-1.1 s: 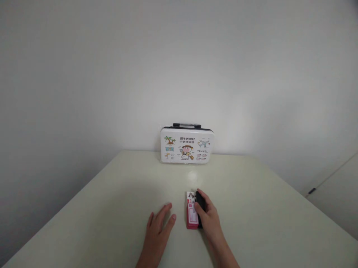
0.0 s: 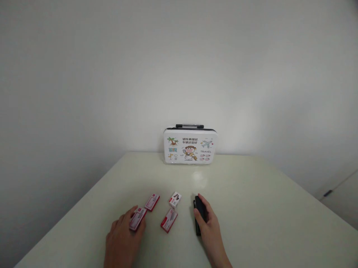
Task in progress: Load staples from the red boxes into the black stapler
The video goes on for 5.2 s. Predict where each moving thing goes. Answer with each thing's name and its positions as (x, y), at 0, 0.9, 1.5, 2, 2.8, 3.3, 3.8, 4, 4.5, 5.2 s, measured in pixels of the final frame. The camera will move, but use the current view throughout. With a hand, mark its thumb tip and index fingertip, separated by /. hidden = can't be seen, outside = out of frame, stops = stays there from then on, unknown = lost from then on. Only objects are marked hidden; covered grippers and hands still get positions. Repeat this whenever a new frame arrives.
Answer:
red staple box with picture: (169, 220) (181, 236) (182, 239) (187, 240) (186, 238) (177, 238) (179, 236) (177, 237) (170, 239) (187, 239)
left hand: (142, 218)/(138, 206) (184, 245)/(184, 224) (183, 245)/(187, 222) (178, 254)/(179, 237) (177, 251)/(181, 226) (178, 251)/(181, 226) (177, 251)/(181, 226) (177, 251)/(181, 226) (177, 247)/(178, 230) (187, 252)/(186, 227)
right hand: (197, 209)/(199, 196) (201, 218)/(195, 207) (218, 201)/(211, 200) (203, 232)/(202, 243) (193, 225)/(191, 219) (182, 222)/(181, 220) (185, 220)/(185, 219) (181, 219)/(181, 219) (179, 239)/(173, 239) (203, 233)/(203, 241)

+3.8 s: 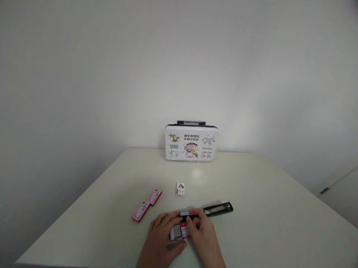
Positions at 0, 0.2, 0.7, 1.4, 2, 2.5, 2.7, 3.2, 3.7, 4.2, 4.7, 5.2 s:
black stapler: (205, 211) (205, 211) (205, 212) (205, 212) (205, 212) (205, 213) (205, 214) (196, 212) (191, 212) (196, 207) (189, 195) (165, 213)
red staple box with picture: (181, 231) (179, 232) (172, 233) (190, 233) (190, 233) (190, 233) (190, 233) (190, 233) (174, 229) (154, 214) (172, 207) (155, 215)
red staple box with white label: (154, 197) (154, 197) (154, 197) (154, 197) (154, 197) (154, 197) (154, 197) (154, 197) (154, 197) (155, 196) (165, 188) (151, 198)
white mahjong tile: (180, 189) (180, 189) (180, 189) (180, 189) (180, 189) (180, 189) (180, 189) (180, 189) (180, 189) (180, 189) (179, 191) (159, 201)
left hand: (179, 245)/(183, 220) (180, 245)/(183, 221) (179, 241)/(180, 225) (189, 246)/(188, 222) (192, 245)/(188, 218) (191, 244)/(188, 218) (190, 243)/(188, 219) (190, 242)/(188, 220) (172, 234)/(170, 225) (158, 212)/(152, 195) (176, 205)/(173, 188) (156, 214)/(159, 199)
right hand: (187, 215)/(187, 214) (184, 214)/(183, 214) (181, 234)/(176, 233) (206, 228)/(206, 236) (221, 215)/(224, 220) (223, 216)/(222, 218) (222, 215)/(220, 213) (206, 210)/(204, 200) (193, 216)/(191, 204) (198, 213)/(196, 200) (187, 199)/(190, 187) (163, 231)/(167, 207)

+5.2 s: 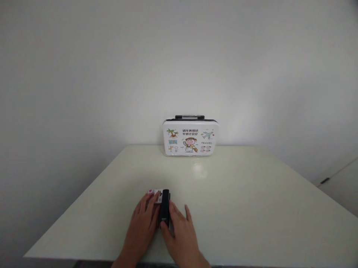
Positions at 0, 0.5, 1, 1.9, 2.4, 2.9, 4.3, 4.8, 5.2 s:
black stapler: (165, 207) (146, 206) (147, 204) (139, 204) stops
red staple box with picture: (156, 209) (138, 218) (135, 216) (127, 212) stops
red staple box with white label: (151, 193) (132, 193) (129, 198) (128, 194) stops
white mahjong tile: (158, 196) (140, 195) (138, 193) (134, 193) stops
left hand: (157, 208)/(159, 194) (136, 205)/(138, 193) (152, 211)/(149, 193) (163, 214)/(165, 198) (182, 217)/(182, 198) (183, 216)/(183, 198) unknown
right hand: (163, 223)/(167, 201) (156, 226)/(161, 199) (198, 212)/(197, 195) stops

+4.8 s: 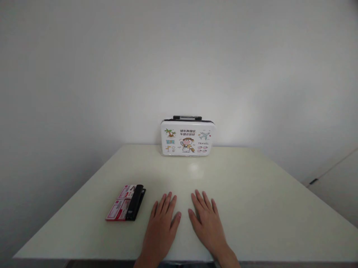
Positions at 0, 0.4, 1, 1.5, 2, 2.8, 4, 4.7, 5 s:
black stapler: (135, 202) (135, 202) (135, 202) (135, 202) (135, 202) (135, 202) (135, 202) (135, 202) (148, 192)
left hand: (178, 215)/(178, 197) (178, 214)/(178, 197) (178, 215)/(178, 197) (178, 214)/(178, 197) (178, 215)/(178, 197) (178, 215)/(178, 197) (177, 215)/(178, 197) (174, 217)/(180, 200) (177, 229)/(185, 208)

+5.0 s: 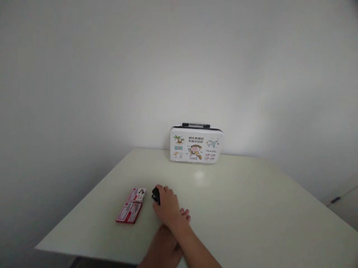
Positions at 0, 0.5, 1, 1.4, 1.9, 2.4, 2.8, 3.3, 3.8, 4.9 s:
black stapler: (157, 197) (192, 208) (206, 210) stops
red staple box with picture: (133, 213) (133, 213) (133, 213) (133, 213) (141, 213) (195, 233) (203, 228) (191, 230) (196, 230) (201, 231)
left hand: (183, 237)/(192, 216) (186, 231)/(189, 214) (182, 227)/(189, 212) (182, 227)/(186, 212) (144, 221)/(145, 209) (194, 242)/(200, 230) (190, 237)/(191, 221) (189, 238)/(191, 220) (187, 238)/(191, 220) (189, 231)/(189, 225)
right hand: (158, 203)/(157, 187) (186, 207)/(190, 207) (231, 201)/(220, 197) (233, 211)/(236, 201) (220, 237)/(215, 236) (200, 229)/(201, 237) (212, 225)/(214, 231) (198, 231)/(192, 231) (202, 224)/(199, 226) (204, 237)/(200, 228)

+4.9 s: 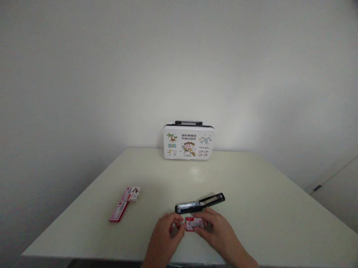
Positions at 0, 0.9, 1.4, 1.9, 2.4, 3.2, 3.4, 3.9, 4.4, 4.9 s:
black stapler: (200, 204) (195, 208) (201, 207) (187, 209) (203, 207) (185, 210) stops
red staple box with picture: (194, 223) (194, 226) (194, 226) (194, 226) (165, 219) (175, 222) (175, 221) (173, 227) stops
red staple box with white label: (118, 211) (118, 211) (118, 211) (118, 211) (118, 211) (118, 211) (118, 211) (138, 223) (178, 218) (177, 219)
left hand: (183, 224)/(183, 219) (183, 217)/(183, 209) (183, 217)/(183, 209) (178, 215)/(179, 208) (170, 226)/(179, 213) (177, 234)/(182, 211) (179, 233)/(180, 209) (143, 227)/(139, 210) (181, 236)/(184, 210) (127, 203)/(132, 189)
right hand: (197, 229)/(193, 221) (193, 208)/(192, 206) (216, 207)/(214, 209) (193, 213)/(191, 209) (202, 203)/(201, 200) (185, 209)/(184, 204) stops

